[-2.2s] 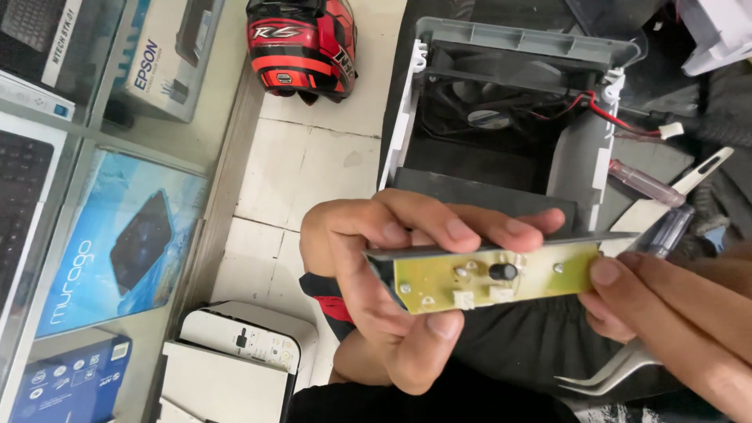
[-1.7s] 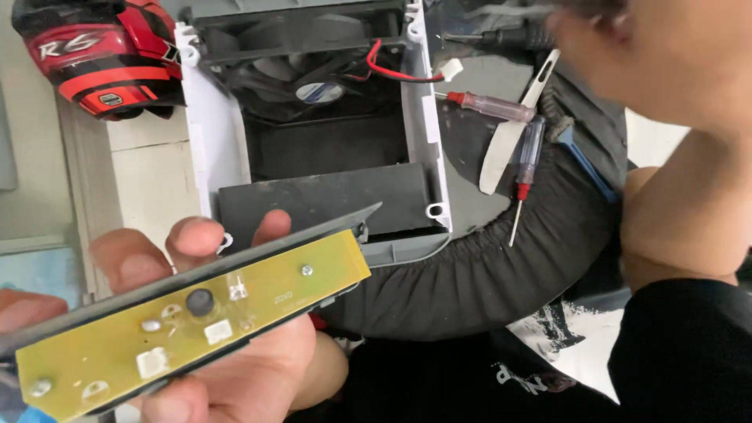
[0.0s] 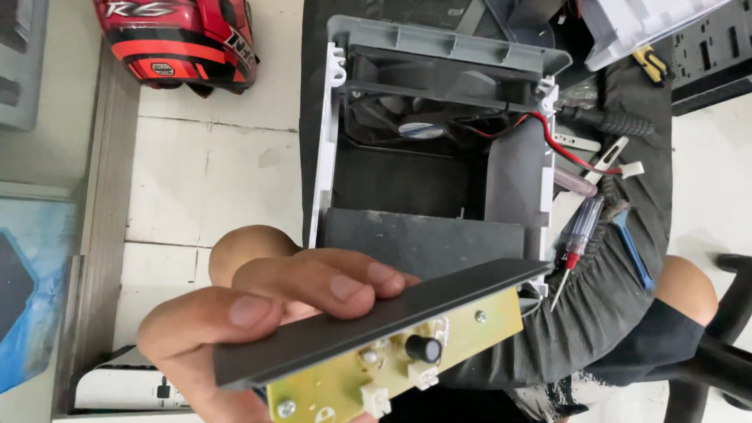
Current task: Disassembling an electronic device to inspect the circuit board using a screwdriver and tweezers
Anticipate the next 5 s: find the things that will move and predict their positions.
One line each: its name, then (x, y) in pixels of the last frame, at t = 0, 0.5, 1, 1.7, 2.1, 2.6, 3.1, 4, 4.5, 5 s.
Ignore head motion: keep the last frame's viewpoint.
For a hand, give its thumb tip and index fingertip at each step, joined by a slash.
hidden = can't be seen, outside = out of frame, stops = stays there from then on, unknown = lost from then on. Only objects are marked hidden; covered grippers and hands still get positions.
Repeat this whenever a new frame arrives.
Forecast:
grey plastic panel with circuit board: (385, 341) (384, 345) (408, 348) (384, 330) (436, 361) (418, 368) (420, 358) (410, 370) (413, 381) (427, 370)
screwdriver with clear bluish handle and red collar: (575, 249) (575, 249) (575, 249) (575, 249) (575, 249) (605, 274) (606, 281) (552, 263) (554, 257) hidden
screwdriver with clear pink handle and red collar: (571, 181) (571, 181) (571, 181) (628, 186) (590, 173) stops
small silver screw: (479, 316) (482, 319) (519, 326) (487, 307) (531, 354) (492, 381) (497, 366) (491, 363) (503, 372) (511, 355)
small silver screw: (286, 408) (282, 419) (311, 401) (289, 391) (334, 398) (301, 388) (304, 397) outside outside outside
left hand: (357, 419)/(269, 306) (262, 404)/(252, 306) (406, 417)/(279, 313) (379, 391)/(289, 304) outside/(309, 316) outside/(289, 301) (351, 407)/(291, 307) (367, 409)/(292, 376) (375, 420)/(294, 390) (394, 414)/(307, 378)

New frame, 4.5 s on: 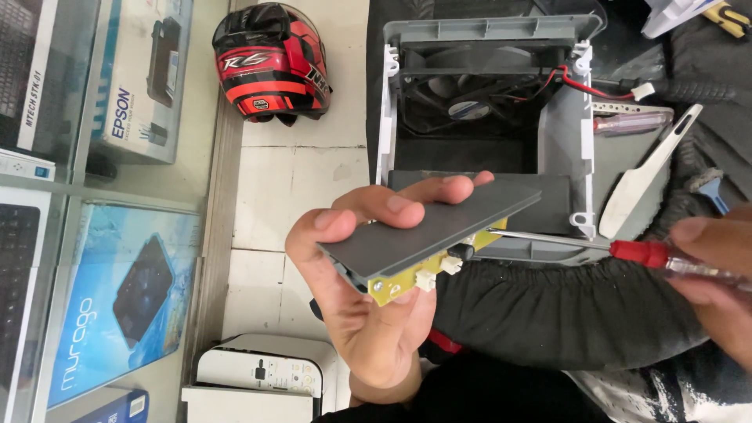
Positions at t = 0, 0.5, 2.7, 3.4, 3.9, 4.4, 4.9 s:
grey plastic panel with circuit board: (429, 240) (440, 237) (422, 208) (416, 217) (406, 211) (413, 213) (395, 216)
screwdriver with clear bluish handle and red collar: (640, 254) hidden (581, 254) (584, 259) (571, 270) (579, 271) (614, 267)
small silver screw: (490, 230) (498, 224) (474, 240) (463, 248) (455, 249) (459, 252) (440, 260)
small silver screw: (377, 287) (389, 283) (390, 195) (386, 207) (367, 190) (379, 193) (366, 194)
left hand: (408, 278)/(352, 226) (422, 277)/(360, 224) (444, 246)/(364, 148) (443, 256)/(362, 147) (428, 253)/(354, 136) (430, 254)/(362, 140) (409, 260)/(351, 152)

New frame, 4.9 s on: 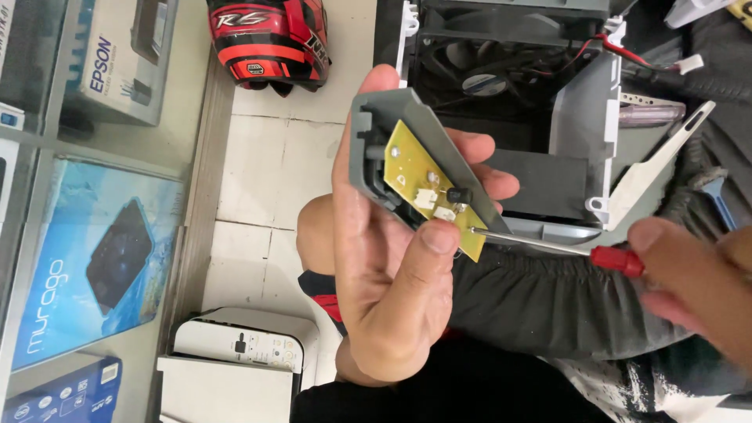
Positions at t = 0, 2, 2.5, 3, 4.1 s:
grey plastic panel with circuit board: (425, 179) (405, 168) (415, 167) (418, 168) (456, 187)
screwdriver with clear bluish handle and red collar: (617, 260) (647, 242) hidden hidden (646, 140)
small silver screw: (474, 230) (458, 216) hidden hidden hidden
small silver screw: (395, 152) (370, 144) (380, 142) (368, 139) (398, 157)
left hand: (441, 227)/(378, 103) (421, 212)/(346, 100) (439, 212)/(355, 91) (446, 201)/(347, 91) (487, 210)/(370, 92)
right hand: (662, 270)/(643, 237) (648, 218)/(649, 252) unknown

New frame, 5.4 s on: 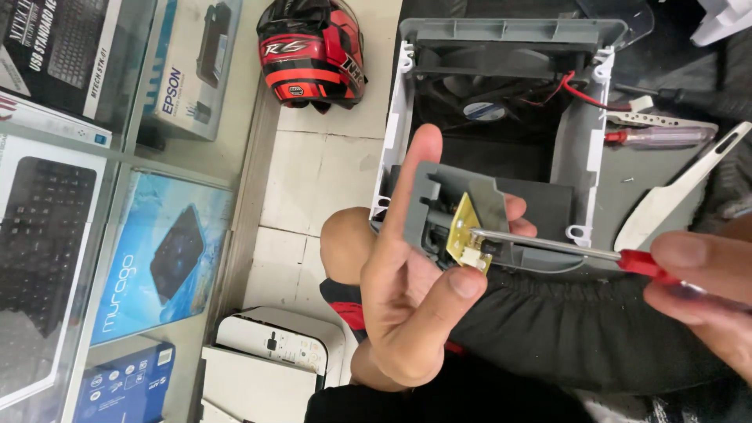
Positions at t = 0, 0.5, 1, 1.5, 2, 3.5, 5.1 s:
grey plastic panel with circuit board: (458, 223) (465, 226) (487, 234) (501, 262) (506, 263) (519, 198) (465, 214)
screwdriver with clear bluish handle and red collar: (640, 263) (625, 255) (680, 253) (684, 277) (687, 260) (675, 197) (716, 178)
small silver screw: (461, 223) (468, 230) (499, 231) (517, 266) (532, 249) (554, 154) (500, 177)
left hand: (471, 273)/(423, 152) (479, 283)/(433, 166) (496, 294)/(444, 165) (511, 321)/(466, 200) (517, 316)/(503, 219) (521, 222)/(521, 123) (471, 242)/(466, 141)
right hand: outside/(679, 250) (679, 298)/(660, 230) (732, 278)/(661, 259) (713, 308)/(678, 261) (744, 229)/(699, 190) (694, 242)/(713, 170) (722, 222)/outside

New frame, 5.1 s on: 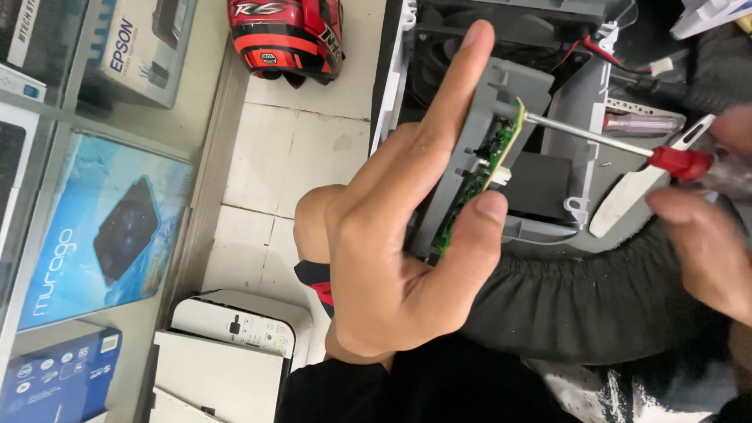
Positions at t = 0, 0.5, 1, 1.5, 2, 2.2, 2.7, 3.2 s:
grey plastic panel with circuit board: (484, 159) (483, 159) (487, 163) (488, 166) (509, 174) (562, 193) (563, 197) (520, 179)
screwdriver with clear bluish handle and red collar: (679, 162) (694, 161) (711, 160) (699, 152) outside outside (707, 240) hidden
left hand: (490, 189)/(490, 77) (489, 184)/(490, 79) (494, 188)/(486, 69) (495, 192)/(481, 74) (518, 202)/(505, 75) (564, 221)/(572, 93) (566, 221)/(576, 102) (534, 199)/(510, 99)

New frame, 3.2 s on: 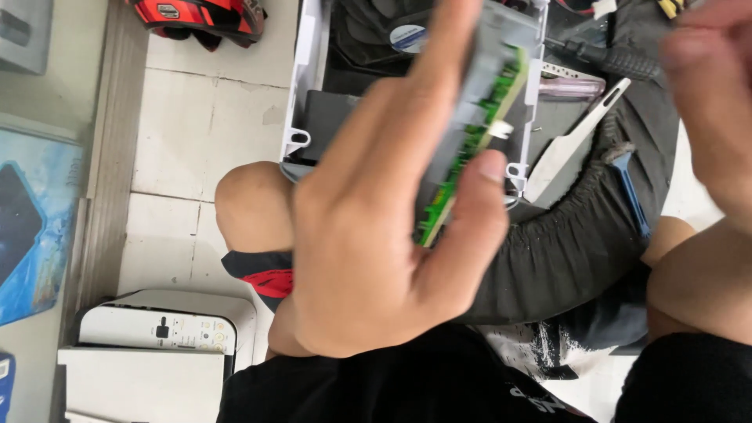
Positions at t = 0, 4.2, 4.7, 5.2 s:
grey plastic panel with circuit board: (476, 129) (419, 85) (406, 94) (440, 110)
left hand: (491, 155)/(463, 21) (437, 131)/outside (415, 128)/outside (453, 170)/outside

